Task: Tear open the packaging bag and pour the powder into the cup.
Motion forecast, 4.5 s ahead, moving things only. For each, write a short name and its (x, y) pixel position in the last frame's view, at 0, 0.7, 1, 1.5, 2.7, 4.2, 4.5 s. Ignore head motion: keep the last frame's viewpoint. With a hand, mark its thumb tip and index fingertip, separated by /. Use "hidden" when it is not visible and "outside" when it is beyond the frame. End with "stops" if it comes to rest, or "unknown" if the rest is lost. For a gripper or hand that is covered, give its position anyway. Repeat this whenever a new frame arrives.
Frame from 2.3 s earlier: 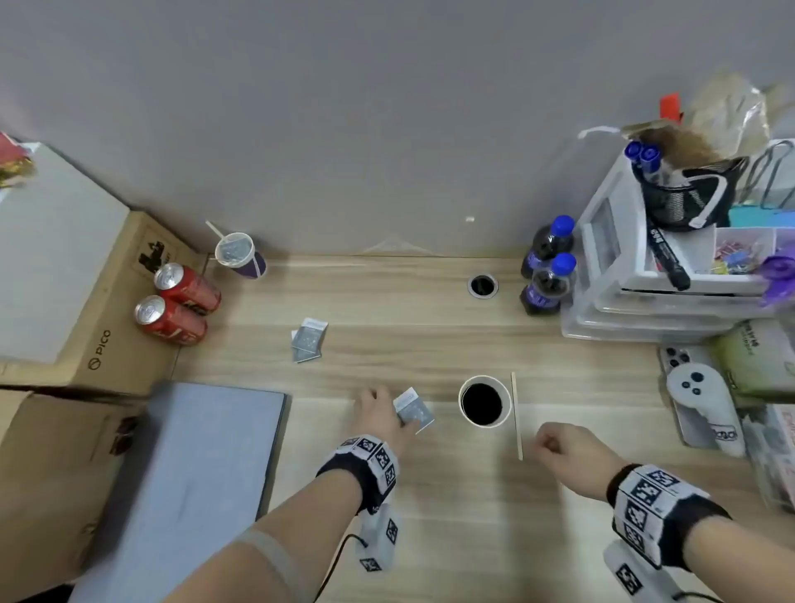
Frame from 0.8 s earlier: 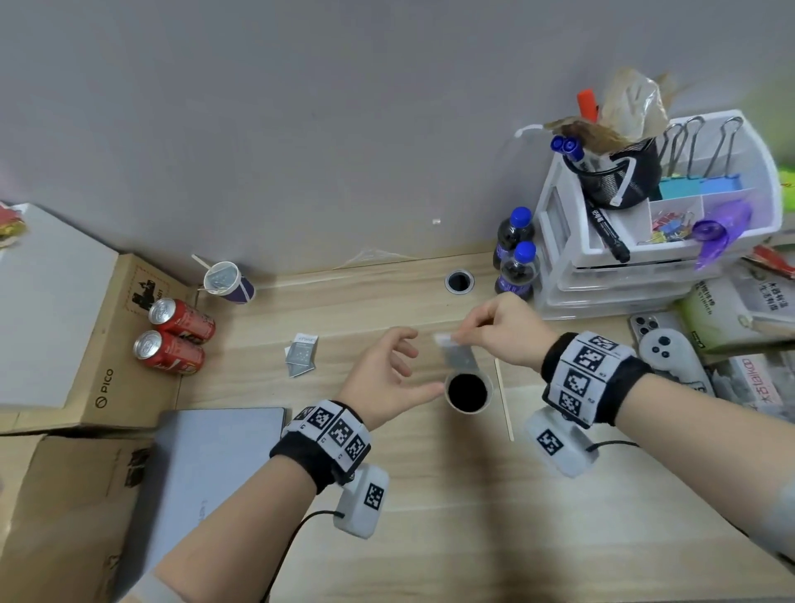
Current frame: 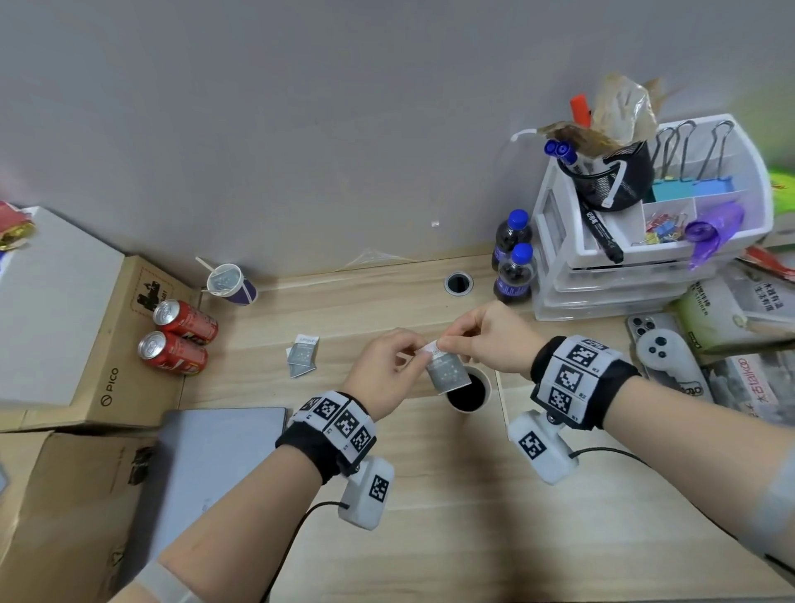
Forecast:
small silver powder packet: (446, 369) (440, 371) (440, 370) (438, 367) (429, 348) (450, 377) (460, 391)
left hand: (429, 350)/(432, 355) (427, 351)/(426, 364) (425, 349)/(423, 362) (430, 350)/(431, 361) (445, 347)/(445, 362) (454, 365)/(455, 369) (456, 378)/(455, 375)
right hand: (440, 343)/(442, 348) (436, 346)/(444, 351) (438, 344)/(445, 348) (428, 343)/(436, 346) (439, 332)/(442, 340) (470, 386)/(469, 389) (479, 393)/(485, 409)

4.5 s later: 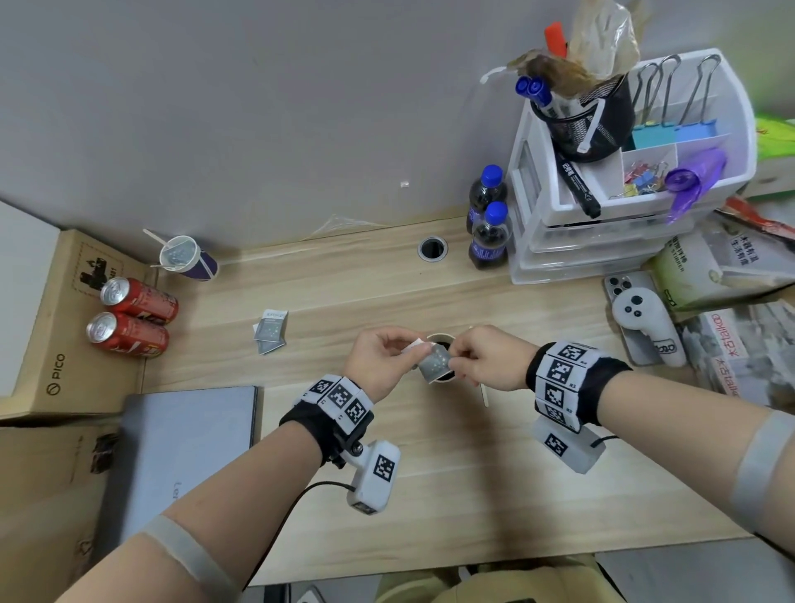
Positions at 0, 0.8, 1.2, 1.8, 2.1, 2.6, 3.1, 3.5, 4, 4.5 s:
small silver powder packet: (432, 361) (442, 374) (447, 369) (439, 363) (442, 362) stops
left hand: (428, 347)/(426, 344) (420, 363)/(423, 368) (422, 362)/(424, 375) (415, 362)/(415, 373) (421, 363)/(420, 372) (420, 361)/(421, 371) (420, 350)/(422, 365) stops
right hand: (452, 361)/(459, 377) (463, 371)/(468, 384) (464, 363)/(465, 374) (458, 358)/(461, 368) (460, 359)/(463, 370) (466, 369)/(467, 369) (466, 367)/(467, 361) stops

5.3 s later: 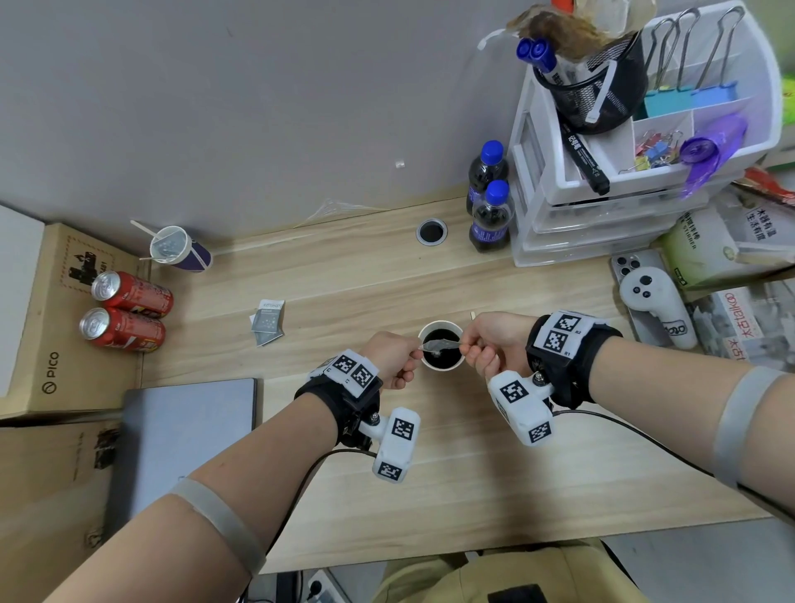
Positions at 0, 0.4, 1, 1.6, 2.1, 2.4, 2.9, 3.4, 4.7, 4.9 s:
left hand: (417, 345)/(418, 358) (417, 347)/(419, 358) (419, 345)/(421, 358) (421, 350)/(420, 358) (425, 349)/(426, 357) (426, 353)/(424, 358) (423, 353)/(424, 357) (424, 351)/(427, 355) (447, 352)/(431, 359) (444, 347)/(443, 362)
right hand: (468, 353)/(469, 349) (468, 355)/(469, 350) (469, 354)/(469, 351) (472, 351)/(475, 346) (460, 344)/(465, 350) (461, 353)/(469, 348) (466, 348)/(472, 343) (462, 339)/(467, 347) (452, 351)/(458, 353) (451, 350)/(459, 351)

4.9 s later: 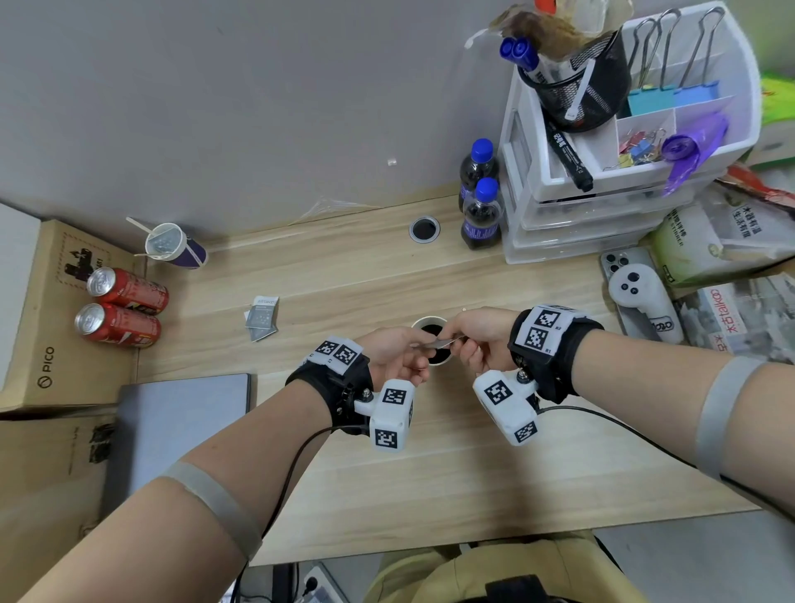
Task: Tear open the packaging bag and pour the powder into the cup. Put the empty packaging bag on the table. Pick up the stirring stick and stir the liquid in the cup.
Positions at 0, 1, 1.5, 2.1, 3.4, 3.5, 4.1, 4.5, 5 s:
small silver powder packet: (437, 343) (432, 343) (433, 337) (422, 335) (372, 355) (373, 359) (358, 362) (376, 376) (388, 385)
wooden stirring stick: (469, 359) (469, 359) (469, 359) (469, 359) (469, 359) (469, 359) (469, 359) (469, 359) (471, 305)
left hand: (434, 342)/(432, 357) (438, 352)/(437, 353) (425, 345)/(425, 339) (421, 337)/(423, 337) (368, 349)/(368, 337) (369, 354)/(372, 350) (350, 362)/(349, 362) (371, 367)/(357, 357) (429, 370)/(419, 323)
right hand: (440, 345)/(447, 346) (455, 343)/(449, 347) (456, 325)/(454, 326) (424, 335)/(429, 315) (369, 337)/(373, 345) (371, 343)/(376, 348) (479, 313)/(476, 313) (476, 362)/(491, 364) (484, 330)/(495, 340)

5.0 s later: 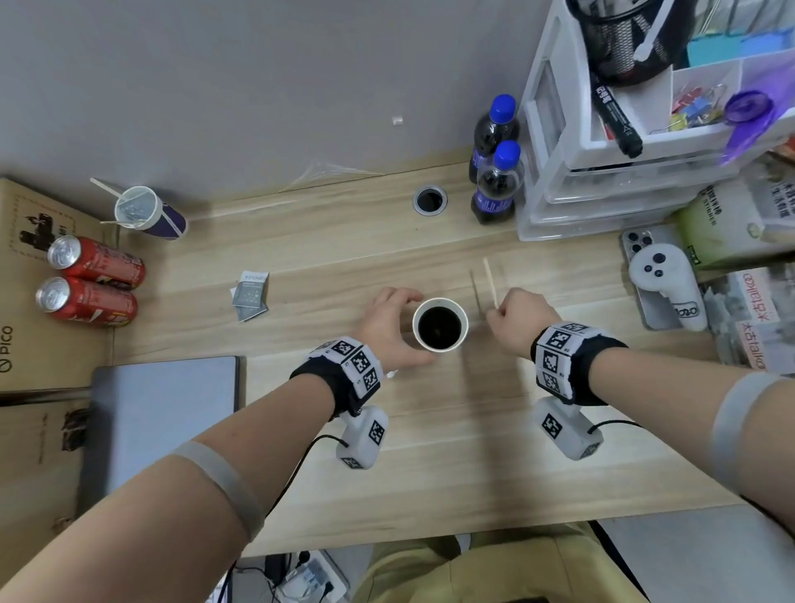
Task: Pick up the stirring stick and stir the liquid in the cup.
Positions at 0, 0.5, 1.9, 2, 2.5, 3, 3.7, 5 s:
wooden stirring stick: (492, 288) (451, 281) (424, 310) (429, 330) (420, 322) hidden hidden (426, 339)
left hand: (435, 356)/(423, 305) (446, 357)/(438, 311) (443, 352)/(439, 319) (442, 352)/(437, 322) (442, 352)/(434, 330) (444, 353)/(439, 320) (444, 354)/(434, 328) (445, 350)/(435, 334)
right hand: (495, 313)/(506, 324) (451, 290)/(444, 293) (437, 309)/(444, 320) (429, 314)/(442, 332) (426, 309)/(429, 325) (440, 305)/(442, 315) (437, 303)/(438, 314) (429, 318)/(436, 334)

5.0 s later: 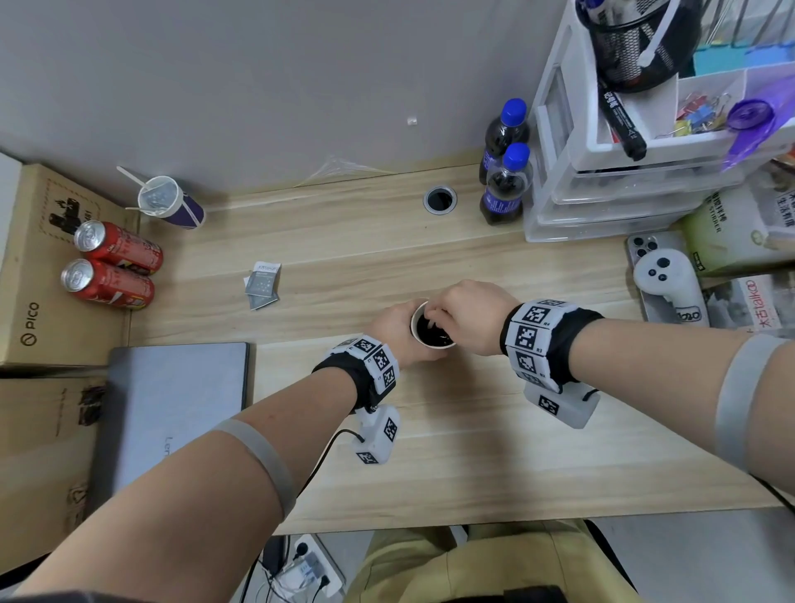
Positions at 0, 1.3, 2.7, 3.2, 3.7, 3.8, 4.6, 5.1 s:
white paper cup of dark liquid: (435, 324) (436, 325) (421, 279) (414, 273) (417, 265) (415, 263) (417, 261) (410, 259)
wooden stirring stick: (431, 324) (444, 314) (434, 275) (416, 273) (424, 255) (420, 264) (413, 244) (404, 242)
left hand: (449, 343)/(440, 327) (450, 348)/(446, 319) (439, 303)/(426, 275) (435, 296)/(420, 267) (438, 286)/(419, 257) (437, 287)/(418, 255) (442, 282)/(422, 247) (435, 280)/(414, 241)
right hand: (435, 311)/(441, 327) (446, 299)/(450, 315) (429, 245)/(435, 264) (411, 241)/(415, 255) (416, 218)/(428, 237) (412, 228)/(422, 247) (410, 208)/(420, 232) (397, 211)/(409, 234)

